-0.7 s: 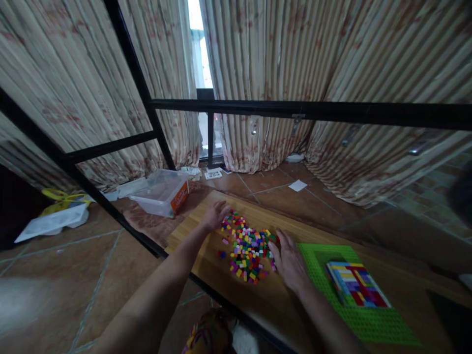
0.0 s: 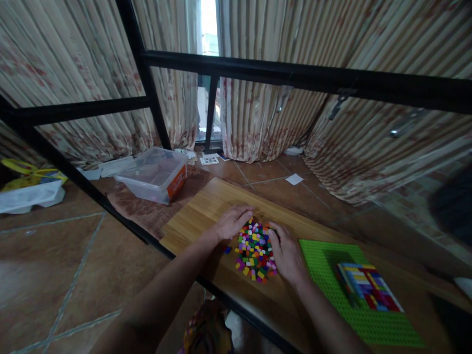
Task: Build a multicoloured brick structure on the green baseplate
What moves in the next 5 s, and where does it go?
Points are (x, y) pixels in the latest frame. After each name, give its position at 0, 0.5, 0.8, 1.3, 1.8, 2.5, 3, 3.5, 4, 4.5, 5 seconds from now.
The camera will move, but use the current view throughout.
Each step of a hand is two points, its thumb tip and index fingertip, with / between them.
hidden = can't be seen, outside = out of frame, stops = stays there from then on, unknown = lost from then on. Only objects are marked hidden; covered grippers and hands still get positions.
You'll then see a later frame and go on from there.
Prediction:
small green brick: hidden hidden hidden hidden hidden outside hidden hidden hidden outside (278, 264)
left hand: (252, 214)/(256, 210) (249, 208)/(251, 198) (245, 204)/(249, 197) (227, 195)/(237, 195) (225, 198)/(231, 196) outside unknown
right hand: (270, 231)/(267, 224) (252, 220)/(249, 218) (261, 224)/(254, 223) (249, 217)/(246, 217) (262, 215)/(260, 219) outside unknown

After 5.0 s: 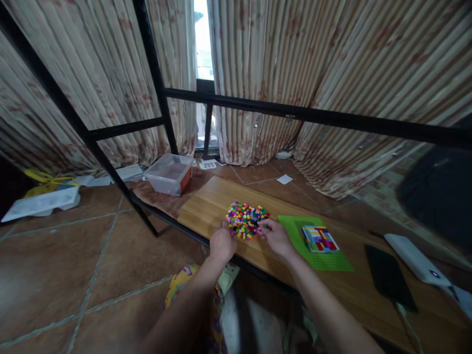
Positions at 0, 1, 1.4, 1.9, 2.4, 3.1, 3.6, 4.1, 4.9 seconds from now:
magenta brick: hidden (261, 231) (277, 232) (283, 219) (270, 222) (276, 223) (281, 223) (342, 243) (327, 245)
left hand: (234, 235)/(230, 224) (263, 236)/(268, 229) (278, 231)/(277, 233) (286, 220)/(283, 221) (268, 213)/(266, 215) (251, 218)/(255, 217) (287, 224)/(281, 223) (302, 238)/(300, 240) (329, 263)/(330, 249)
right hand: (257, 225)/(257, 226) (261, 230)/(262, 226) (279, 230)/(279, 226) (289, 218)/(283, 224) (274, 217)/(270, 222) (264, 222)/(261, 217) (280, 227)/(276, 221) (341, 244)/(335, 239) (334, 248)/(324, 246)

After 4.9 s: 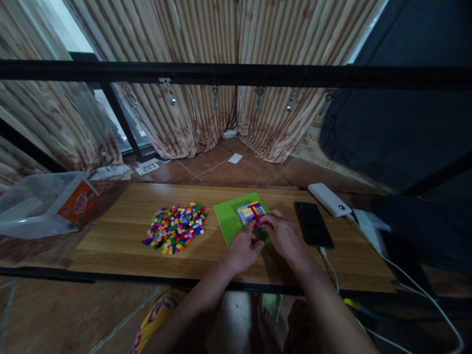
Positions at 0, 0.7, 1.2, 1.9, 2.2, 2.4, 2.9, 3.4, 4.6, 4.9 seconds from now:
green baseplate with multicoloured brick structure: (245, 218) (245, 218) (245, 218) (246, 223) (244, 227) (245, 228) (244, 237) stops
magenta brick: (258, 224) (253, 233) stops
left hand: (262, 243)/(263, 226) (264, 248)/(257, 225) (262, 249)/(256, 223) (239, 226)/(233, 205) (238, 234)/(238, 211) (240, 243)/(239, 217) (216, 243)/(225, 229) (193, 235)/(200, 233) (231, 224)/(237, 217) (229, 230)/(235, 225)
right hand: (265, 225)/(257, 225) (272, 220)/(266, 215) (259, 218)/(261, 216) (270, 211)/(264, 217) (265, 215)/(262, 226) (264, 218)/(261, 226) (260, 225)/(263, 240) (260, 218)/(260, 230) (255, 219)/(251, 216) (257, 223)/(252, 223)

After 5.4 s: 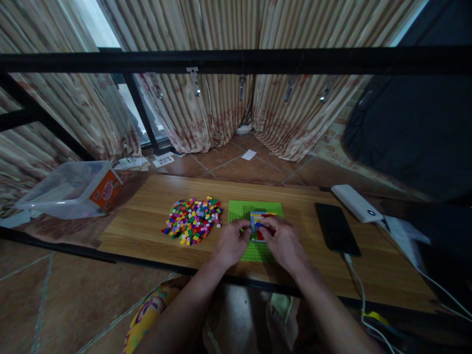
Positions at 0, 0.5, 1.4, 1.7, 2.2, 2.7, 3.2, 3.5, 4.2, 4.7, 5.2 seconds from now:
small yellow brick: hidden hidden hidden hidden hidden hidden hidden hidden hidden (210, 212) (222, 215)
left hand: (249, 230)/(254, 225) (249, 232)/(255, 229) (254, 240)/(258, 233) (254, 245)/(259, 232) (194, 205)/(198, 198) (168, 202)/(166, 199) (161, 203)/(161, 199) (165, 203)/(165, 199) (177, 204)/(177, 200) (210, 216)/(212, 217) (225, 213)/(224, 215)
right hand: (262, 227)/(258, 226) (259, 232)/(256, 230) (265, 230)/(258, 225) (264, 227)/(262, 223) (230, 236)/(225, 233) (187, 244)/(189, 228) (199, 235)/(195, 225) (197, 236)/(193, 230) (196, 231)/(192, 229) (212, 215)/(210, 214) (222, 213)/(223, 220)

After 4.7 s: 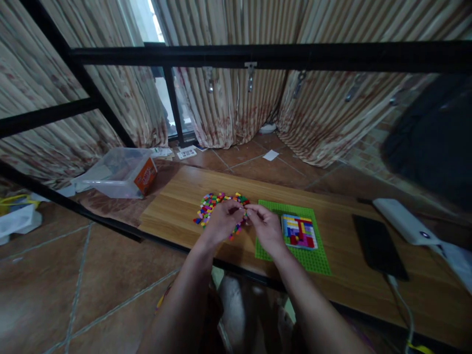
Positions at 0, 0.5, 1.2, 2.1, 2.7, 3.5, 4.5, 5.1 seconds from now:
small yellow brick: (245, 207) (260, 212) (304, 227) (292, 229) (291, 229) (290, 229) hidden hidden
small pale yellow brick: hidden hidden hidden hidden hidden hidden (264, 215) (288, 222)
left hand: (245, 212)/(246, 213) (264, 211)/(260, 212) (263, 212)/(259, 213) (259, 212)/(258, 213) (258, 212)/(257, 214) (256, 212)/(255, 214) (263, 214)/(263, 216) (288, 223)/(284, 219)
right hand: (247, 210)/(243, 210) (262, 210)/(260, 217) (306, 231)/(300, 231) (294, 228)/(294, 234) (295, 228)/(294, 233) (292, 228)/(292, 233) (292, 224)/(302, 226) (287, 223)/(282, 223)

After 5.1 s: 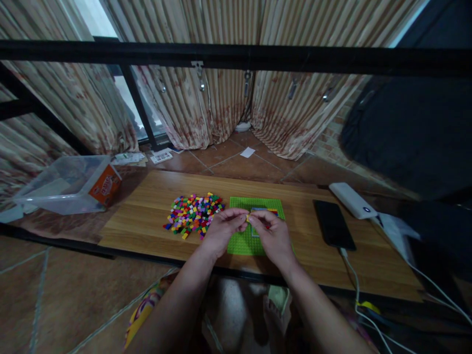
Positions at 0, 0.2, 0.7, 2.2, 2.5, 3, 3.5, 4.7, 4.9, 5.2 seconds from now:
small pale yellow brick: (248, 216) (249, 215) (264, 215) (263, 225) (259, 225) (259, 225) (259, 225) hidden hidden hidden
left hand: (250, 217)/(248, 214) (250, 216)/(248, 214) (236, 217)/(238, 218) (204, 217)/(206, 213) (203, 215)/(206, 214) (197, 219)/(202, 218) (209, 232)/(212, 231) (255, 216)/(251, 213) (258, 216)/(256, 214) (263, 218)/(261, 219)
right hand: (250, 217)/(247, 218) (251, 217)/(248, 219) (265, 217)/(261, 217) (267, 224)/(264, 225) (268, 217)/(273, 215) (265, 221)/(275, 222) (264, 216)/(274, 216) (254, 220)/(252, 223) (258, 219)/(256, 218) (264, 218)/(261, 216)

